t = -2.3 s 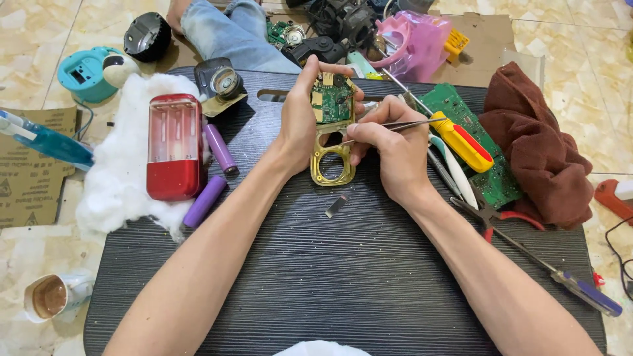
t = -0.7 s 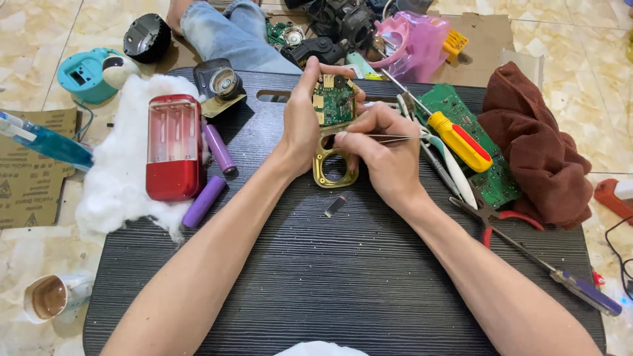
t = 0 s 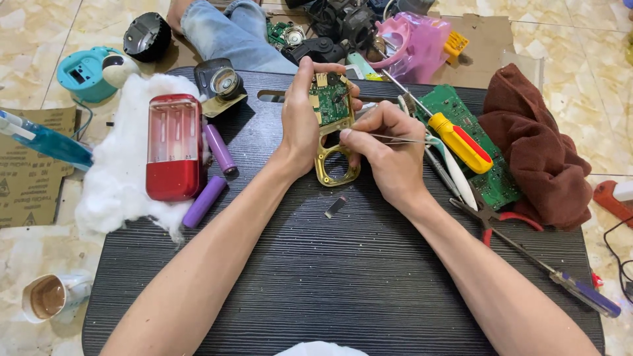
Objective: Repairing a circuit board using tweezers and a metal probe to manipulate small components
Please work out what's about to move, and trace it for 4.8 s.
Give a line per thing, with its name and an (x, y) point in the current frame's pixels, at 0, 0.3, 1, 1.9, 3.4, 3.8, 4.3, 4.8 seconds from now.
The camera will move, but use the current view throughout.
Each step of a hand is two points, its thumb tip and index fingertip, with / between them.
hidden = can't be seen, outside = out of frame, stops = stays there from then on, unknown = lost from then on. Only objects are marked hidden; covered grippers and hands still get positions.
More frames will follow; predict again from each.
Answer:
metal tweezers: (381, 137) (379, 138) (376, 136) (391, 135) (387, 128) (387, 130) (396, 132) (398, 128)
left hand: (301, 63)/(341, 68) (303, 63)/(344, 71) (301, 63)/(340, 68) (298, 66)/(337, 68) (298, 59)/(336, 60) (297, 60)/(335, 61) (296, 63)/(333, 62) (291, 58)/(327, 58)
right hand: (346, 136)/(360, 139) (344, 139)/(357, 140) (345, 134)/(358, 137) (352, 134)/(365, 137) (349, 127)/(357, 128) (349, 128)/(359, 131) (354, 131)/(366, 134) (362, 106)/(357, 92)

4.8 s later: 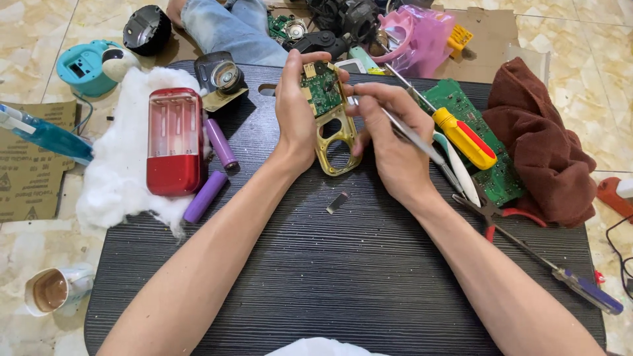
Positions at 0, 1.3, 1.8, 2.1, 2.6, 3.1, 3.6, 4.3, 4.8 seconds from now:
metal tweezers: (399, 127) (377, 150) (391, 138) (410, 120) (419, 126) (406, 117) (401, 126) (388, 128) (385, 125)
left hand: (291, 56)/(328, 56) (309, 63)/(336, 61) (303, 61)/(334, 59) (293, 54)/(330, 54) (287, 50)/(328, 51) (293, 47)/(333, 52) (298, 47)/(341, 57) stops
right hand: (363, 105)/(358, 90) (352, 126)/(353, 113) (361, 114)/(370, 102) (380, 102)/(393, 95) (385, 108)/(372, 114) (366, 107)/(369, 110) (358, 127)/(373, 123) (349, 132)/(360, 131) (346, 130)/(357, 129)

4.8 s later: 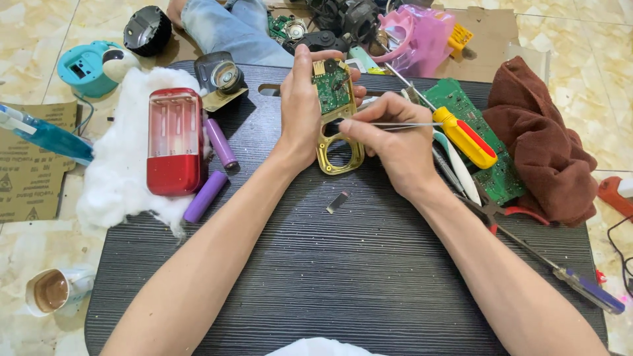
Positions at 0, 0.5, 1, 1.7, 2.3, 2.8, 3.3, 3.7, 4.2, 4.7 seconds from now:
right hand: (346, 129)/(357, 128) (351, 133)/(366, 132) (348, 135)/(368, 136) (349, 136)/(368, 138) (352, 131)/(369, 134) (348, 140)/(367, 142) (349, 143)/(366, 142) (358, 134)/(370, 131) (357, 132)/(378, 134) (356, 137)/(378, 139)

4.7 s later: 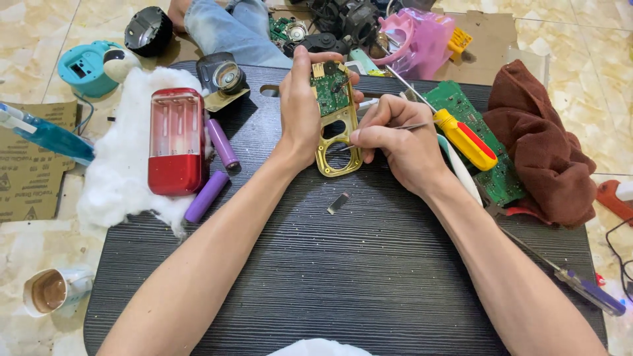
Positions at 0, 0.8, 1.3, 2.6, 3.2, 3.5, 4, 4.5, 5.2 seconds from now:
gold device casing with green circuit board: (335, 118) (333, 118) (335, 118) (337, 118) (331, 116) (329, 110) (329, 110) (327, 109) (320, 104)
metal tweezers: (386, 133) (388, 135) (383, 134) (389, 132) (401, 126) (402, 124) (402, 123) (395, 127) (391, 130)
left hand: (298, 51)/(341, 56) (296, 51)/(338, 57) (301, 50)/(343, 58) (302, 49)/(343, 58) (291, 48)/(336, 56) (284, 47)/(324, 49) (286, 42)/(332, 47) (288, 45)/(328, 48) (274, 45)/(311, 41)
right hand: (357, 136)/(379, 138) (360, 140)/(378, 138) (352, 140)/(375, 140) (354, 135)/(380, 137) (370, 128)/(394, 128) (367, 123)/(387, 122) (367, 117)/(385, 116) (362, 123)/(378, 121) (359, 120)/(375, 121)

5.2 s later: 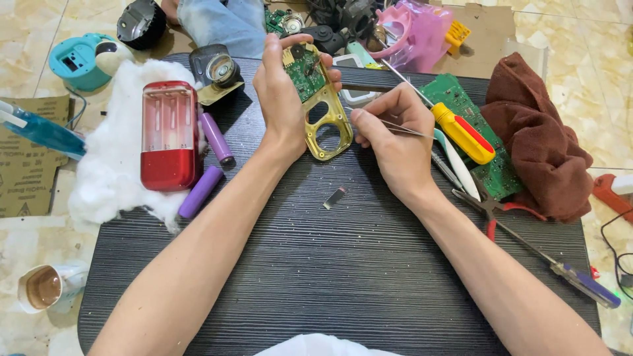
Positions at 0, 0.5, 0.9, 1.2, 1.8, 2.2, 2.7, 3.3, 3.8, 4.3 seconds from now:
gold device casing with green circuit board: (318, 100) (314, 94) (314, 95) (315, 97) (315, 96) (315, 95) (319, 100) (313, 94) (322, 73) (311, 71)
metal tweezers: (390, 126) (394, 126) (393, 127) (390, 127) (399, 126) (396, 117) (406, 122) (412, 124) (410, 120) (402, 126)
left hand: (271, 38)/(309, 35) (256, 44)/(293, 32) (258, 43)/(293, 34) (262, 42)/(297, 34) (262, 41)/(296, 36) (262, 40)/(296, 31) (274, 39)/(310, 40) (260, 36)/(312, 41) (287, 36)/(345, 48) (263, 42)/(332, 52)
right hand: (357, 116)/(374, 117) (363, 120)/(379, 122) (359, 121)/(378, 123) (356, 121)/(371, 121) (365, 120)/(382, 121) (359, 119)/(378, 119) (369, 130)/(392, 129) (378, 121)/(386, 121) (379, 106)/(386, 112) (363, 114)/(372, 120)

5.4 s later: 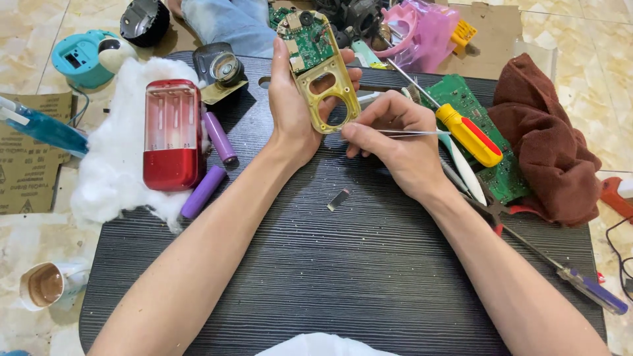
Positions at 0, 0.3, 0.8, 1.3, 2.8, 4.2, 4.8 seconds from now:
gold device casing with green circuit board: (318, 71) (319, 71) (325, 70) (315, 83) (345, 121) (340, 120) (338, 115)
metal tweezers: (396, 133) (402, 124) (398, 123) (400, 124) (390, 128) (411, 124) (428, 121)
left hand: (273, 42)/(338, 46) (276, 43)/(335, 43) (282, 44)/(335, 31) (257, 42)/(318, 38) (314, 57)/(356, 65) (316, 53)/(359, 59) (308, 47)/(354, 55)
right hand: (348, 134)/(362, 129) (363, 122)/(372, 119) (360, 123)/(360, 114) (364, 120)/(364, 112) (350, 131)/(358, 118) (371, 115)/(385, 109) (389, 109)/(401, 103)

